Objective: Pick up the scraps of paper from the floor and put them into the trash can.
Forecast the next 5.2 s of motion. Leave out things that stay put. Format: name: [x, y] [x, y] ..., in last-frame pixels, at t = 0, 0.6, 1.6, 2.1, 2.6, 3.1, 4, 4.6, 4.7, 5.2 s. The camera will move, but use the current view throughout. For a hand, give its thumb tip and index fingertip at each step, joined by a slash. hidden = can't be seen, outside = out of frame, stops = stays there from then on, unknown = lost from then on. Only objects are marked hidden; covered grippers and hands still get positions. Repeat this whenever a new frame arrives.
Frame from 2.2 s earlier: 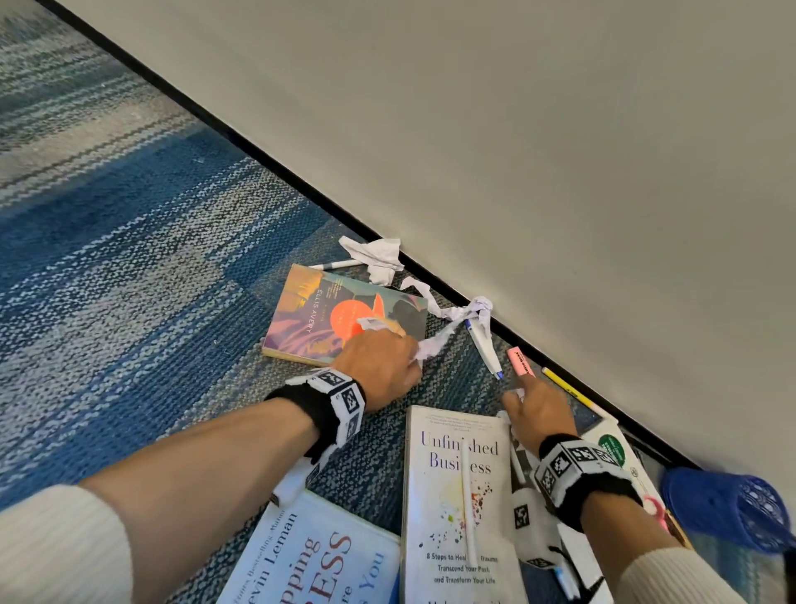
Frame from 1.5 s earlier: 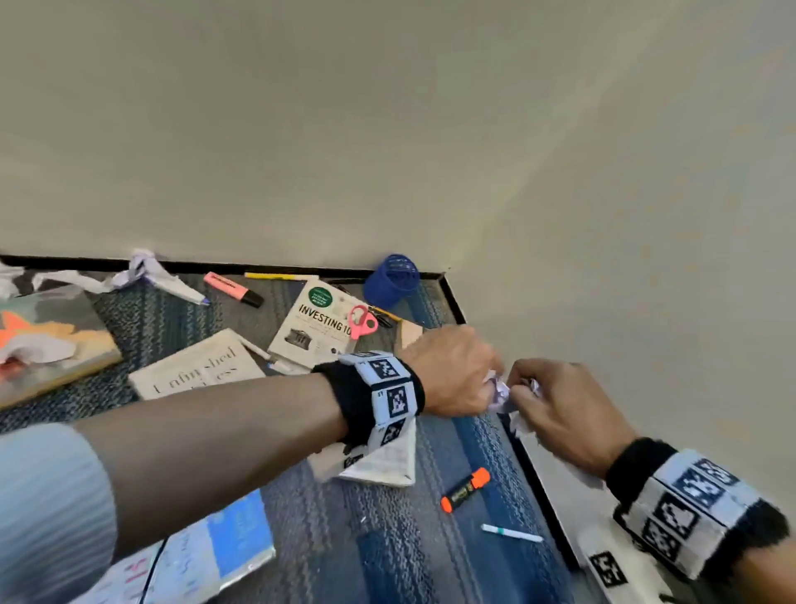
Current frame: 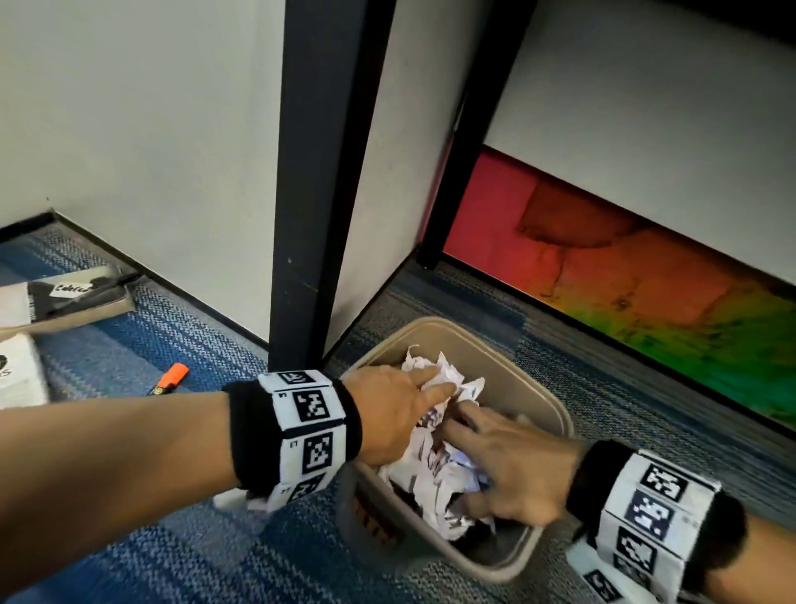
crumpled white paper piece: outside outside outside outside outside outside outside outside outside [10, 395]
crumpled white paper scraps: [435, 386] [411, 351] hidden hidden hidden hidden hidden hidden hidden hidden
crumpled white paper scraps: [458, 458] [433, 394] hidden hidden hidden hidden hidden hidden hidden hidden
left hand: [406, 428]/[459, 377] [407, 371]/[422, 327] outside outside outside outside outside outside outside outside
right hand: [451, 511]/[440, 448] [413, 426]/[418, 363] outside outside outside outside outside outside outside outside

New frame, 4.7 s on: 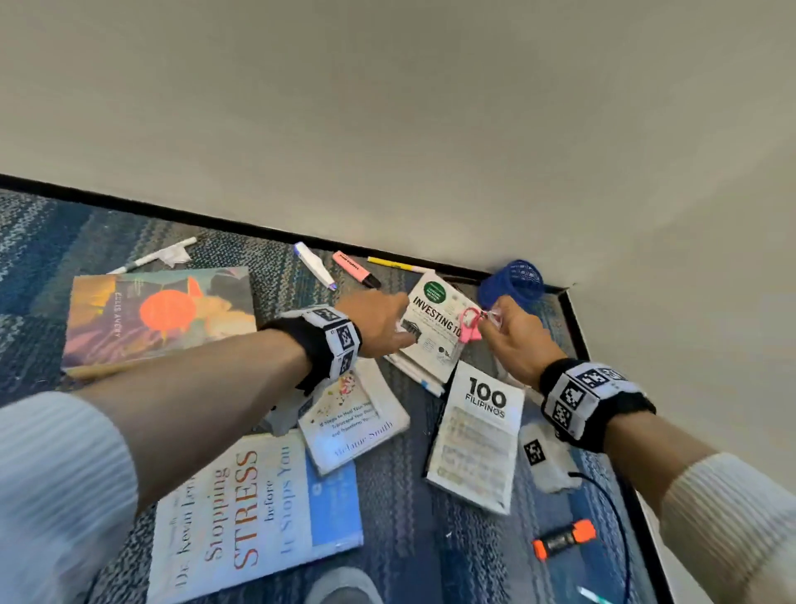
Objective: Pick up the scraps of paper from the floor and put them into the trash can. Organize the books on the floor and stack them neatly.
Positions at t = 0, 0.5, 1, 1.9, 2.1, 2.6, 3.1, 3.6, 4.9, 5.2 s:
Stopping Stress book: [255, 513] [255, 513] [255, 513] [255, 513] [255, 513] [255, 513] [255, 513] [279, 504] [326, 412] [311, 417]
Unfinished Business book: [352, 417] [352, 417] [352, 417] [352, 417] [352, 417] [352, 417] [352, 417] [339, 377] [394, 409] [377, 413]
crumpled white paper piece: [405, 328] outside outside hidden hidden hidden hidden hidden hidden hidden
long twisted paper strip: [490, 318] outside outside hidden hidden hidden hidden hidden hidden hidden
left hand: [410, 332]/[393, 317] [782, 471]/[716, 459] unknown
right hand: [477, 318]/[486, 327] outside outside outside outside [596, 485]/[595, 465] [383, 387]/[400, 369] [368, 424]/[400, 399] [403, 424]/[402, 425] [377, 383]/[384, 402]

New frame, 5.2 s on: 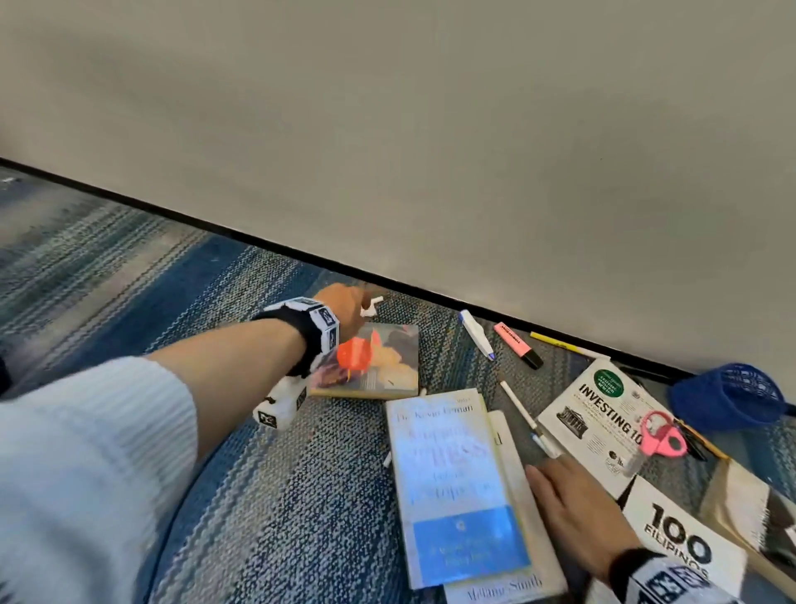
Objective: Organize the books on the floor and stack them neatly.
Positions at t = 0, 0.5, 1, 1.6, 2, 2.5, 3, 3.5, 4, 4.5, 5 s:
Stopping Stress book: [454, 486] [450, 481] [453, 452] [471, 558] outside outside outside [598, 557] [541, 550] [659, 538] outside
Unfinished Business book: [522, 511] [522, 511] [522, 511] [516, 513] outside outside outside [622, 426] [532, 446] [475, 478] [487, 536]
small white paper scrap: [369, 310] [374, 302] [475, 410] outside outside hidden hidden hidden hidden hidden hidden
left hand: [362, 317]/[367, 304] [376, 307]/[367, 307] [619, 501]/[608, 496] [508, 508]/[459, 459] outside/[659, 548] outside outside [561, 422]/[547, 409] [516, 544]/[473, 474] [480, 485]/[470, 462] [474, 462]/[478, 459]
right hand: [527, 471]/[534, 496] [494, 505]/[508, 494] [633, 464]/[603, 480] outside outside unknown

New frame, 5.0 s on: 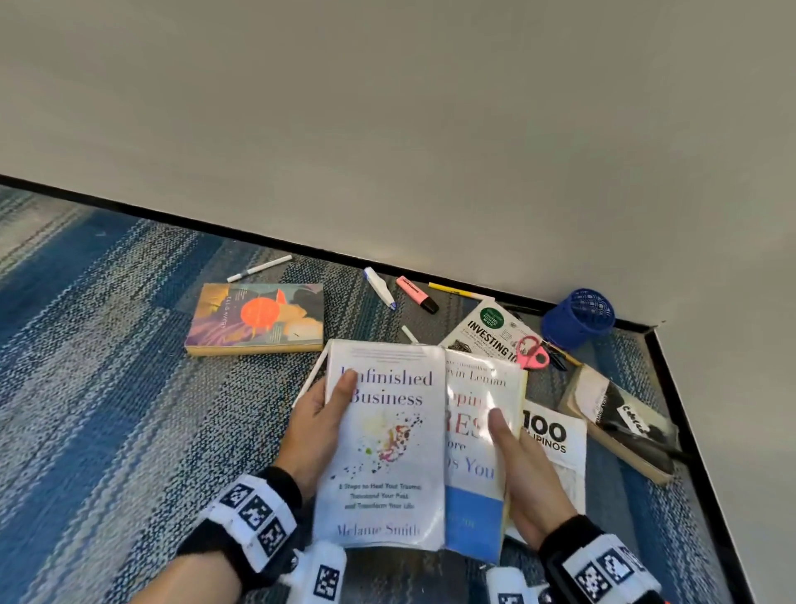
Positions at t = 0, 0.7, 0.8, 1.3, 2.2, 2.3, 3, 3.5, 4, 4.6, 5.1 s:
Stopping Stress book: [479, 455] [405, 361] [399, 376] [399, 549] hidden hidden hidden hidden hidden hidden hidden
Unfinished Business book: [382, 445] [403, 416] [398, 423] [404, 459] [390, 471] stops
colorful Ellis Avery book: [257, 318] [257, 318] [257, 318] [257, 318] [266, 316] [281, 309] [321, 298] [364, 340] [391, 422] [445, 361] [400, 462]
left hand: [354, 372]/[364, 376] [374, 393]/[362, 360] [373, 406]/[356, 377] [375, 406]/[352, 423] [261, 330]/[231, 346] [254, 316]/[234, 335] [324, 318]/[322, 332] [303, 284]/[311, 288] [343, 353]/[344, 350] [359, 326]/[363, 367] [358, 417]/[357, 421]
right hand: [494, 411]/[471, 410] [409, 441]/[428, 392] [404, 451]/[420, 408] [427, 446]/[436, 434] [410, 445]/[434, 420] [414, 448]/[437, 422] [420, 438]/[430, 405] [425, 339]/[449, 281] [431, 416]/[429, 419] [477, 299]/[496, 302] [429, 434]/[460, 409]

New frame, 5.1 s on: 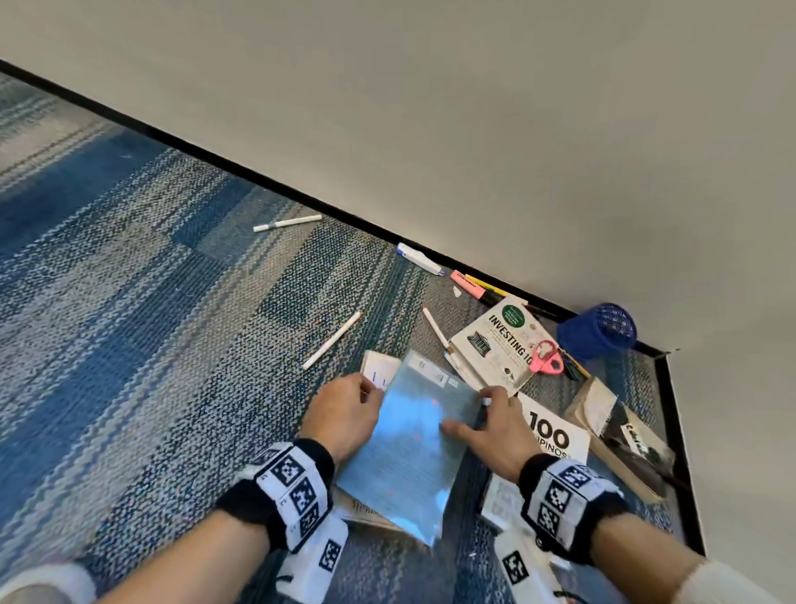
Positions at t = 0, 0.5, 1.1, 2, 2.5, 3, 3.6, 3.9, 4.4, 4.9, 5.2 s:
Unfinished Business book: [377, 374] [377, 374] [377, 374] [377, 374] [377, 374] [377, 374] [377, 374] [377, 374] [377, 374] [377, 374] outside
colorful Ellis Avery book: [410, 442] [450, 408] [442, 429] [415, 414] [415, 414] [415, 414] [415, 414] [415, 414] [415, 414] [495, 519] [485, 506]
100 Filipinos book: [541, 455] [541, 455] [541, 455] [541, 455] [541, 455] [541, 455] [541, 455] [541, 455] [541, 455] [610, 551] [605, 540]
left hand: [375, 391]/[372, 395] [365, 363]/[366, 383] [385, 400]/[369, 390] [417, 380]/[388, 388] [416, 379]/[400, 377] [416, 379]/[399, 380] [474, 441]/[438, 402] [512, 509]/[452, 450] [502, 531]/[438, 475] [485, 485]/[436, 470] [482, 467]/[440, 472]
right hand: [443, 421]/[474, 401] [472, 375]/[482, 344] [457, 425]/[468, 423] [461, 306]/[448, 279] [464, 300]/[460, 291] [466, 294]/[466, 291] [600, 468]/[596, 469] outside unknown

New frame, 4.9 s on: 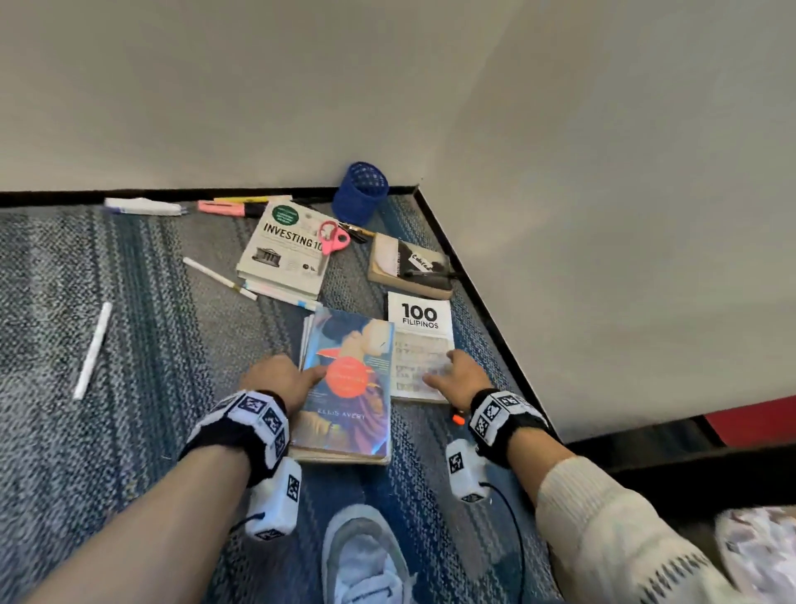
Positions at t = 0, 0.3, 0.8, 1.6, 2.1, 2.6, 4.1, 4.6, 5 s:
Unfinished Business book: [307, 339] [378, 436] [374, 452] [284, 336] [311, 231] [275, 266] hidden hidden hidden
colorful Ellis Avery book: [347, 384] [336, 381] [347, 379] [296, 332] [310, 262] [284, 293] hidden hidden hidden
100 Filipinos book: [420, 346] [419, 342] [441, 305] [352, 370] [320, 311] [293, 333] [265, 386] stops
pink scissors: [332, 239] [332, 239] [332, 239] [332, 239] [332, 239] [332, 239] [332, 239] [316, 223] [296, 229]
left hand: [327, 367]/[288, 384] [317, 356]/[291, 384] [328, 357]/[285, 372] [352, 356]/[320, 370] [292, 338]/[251, 265] [279, 358]/[227, 289] [261, 357]/[214, 368] stops
right hand: [424, 384]/[447, 368] [413, 351]/[431, 360] [449, 302]/[467, 301] [356, 342]/[330, 368] [317, 341]/[316, 296] [300, 352]/[291, 323] [288, 280]/[303, 284] [295, 267]/[292, 266] [288, 253]/[291, 258]

